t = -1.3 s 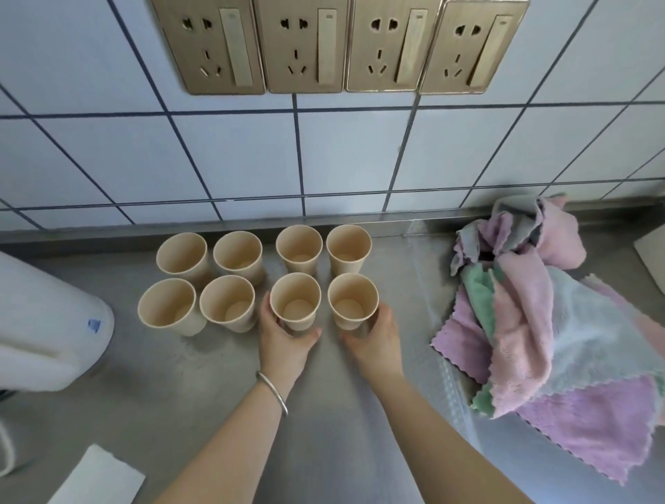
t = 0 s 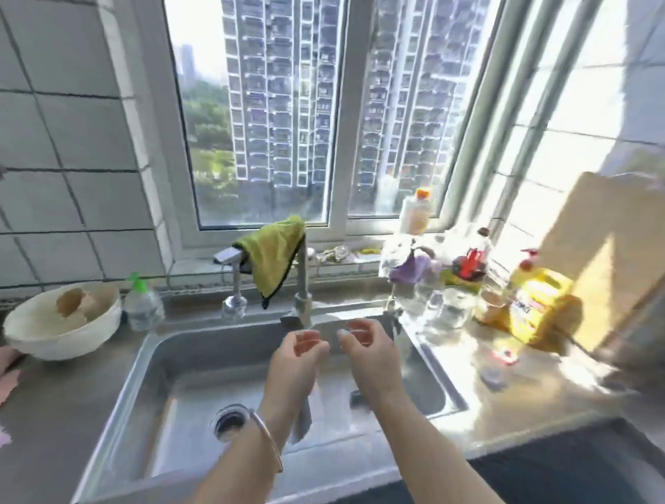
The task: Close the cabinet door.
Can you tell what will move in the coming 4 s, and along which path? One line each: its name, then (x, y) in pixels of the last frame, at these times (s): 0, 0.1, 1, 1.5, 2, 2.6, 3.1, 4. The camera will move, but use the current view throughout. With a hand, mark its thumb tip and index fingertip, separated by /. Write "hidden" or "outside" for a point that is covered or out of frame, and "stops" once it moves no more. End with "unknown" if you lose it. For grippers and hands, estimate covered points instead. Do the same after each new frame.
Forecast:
left hand: (324, 343)/(323, 334) (395, 324)/(392, 314) outside outside outside unknown
right hand: (340, 331)/(342, 325) (416, 308)/(416, 304) outside outside outside unknown

